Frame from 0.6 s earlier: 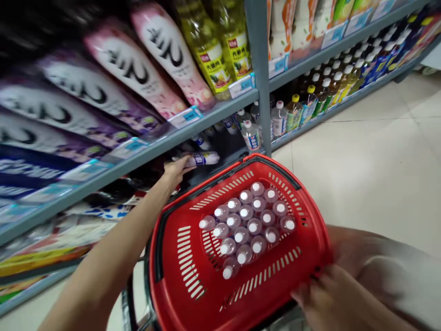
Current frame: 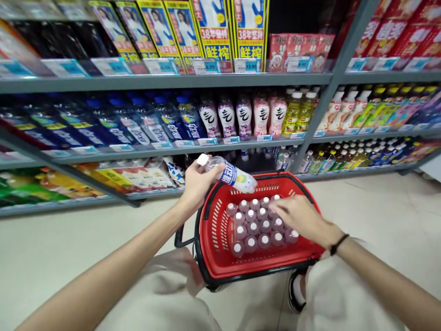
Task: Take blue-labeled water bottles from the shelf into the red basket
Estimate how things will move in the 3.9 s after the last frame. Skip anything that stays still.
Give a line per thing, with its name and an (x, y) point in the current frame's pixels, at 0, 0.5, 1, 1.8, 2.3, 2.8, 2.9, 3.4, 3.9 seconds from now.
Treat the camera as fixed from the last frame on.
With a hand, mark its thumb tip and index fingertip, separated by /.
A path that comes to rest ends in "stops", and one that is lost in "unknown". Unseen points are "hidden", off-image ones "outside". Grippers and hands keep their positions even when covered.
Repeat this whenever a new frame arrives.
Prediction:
blue-labeled water bottle with white cap: (231, 175) (251, 198) (251, 184) (257, 182) (257, 185) (250, 187) (248, 188) (243, 189) (242, 193)
left hand: (223, 165)/(213, 157) (251, 192)/(240, 172) (242, 189)/(234, 161) (245, 193)/(241, 169) (242, 196)/(244, 173) (226, 192)/(237, 177) (225, 191)/(235, 177) (221, 186)/(227, 171) (220, 186)/(225, 178)
right hand: (271, 206)/(275, 217) (259, 195)/(249, 202) (267, 182)/(258, 193) (274, 178)/(266, 188) (278, 178)/(270, 183) (271, 186)/(267, 174) (270, 189)/(267, 174) (264, 207)/(265, 181) (263, 209)/(262, 187)

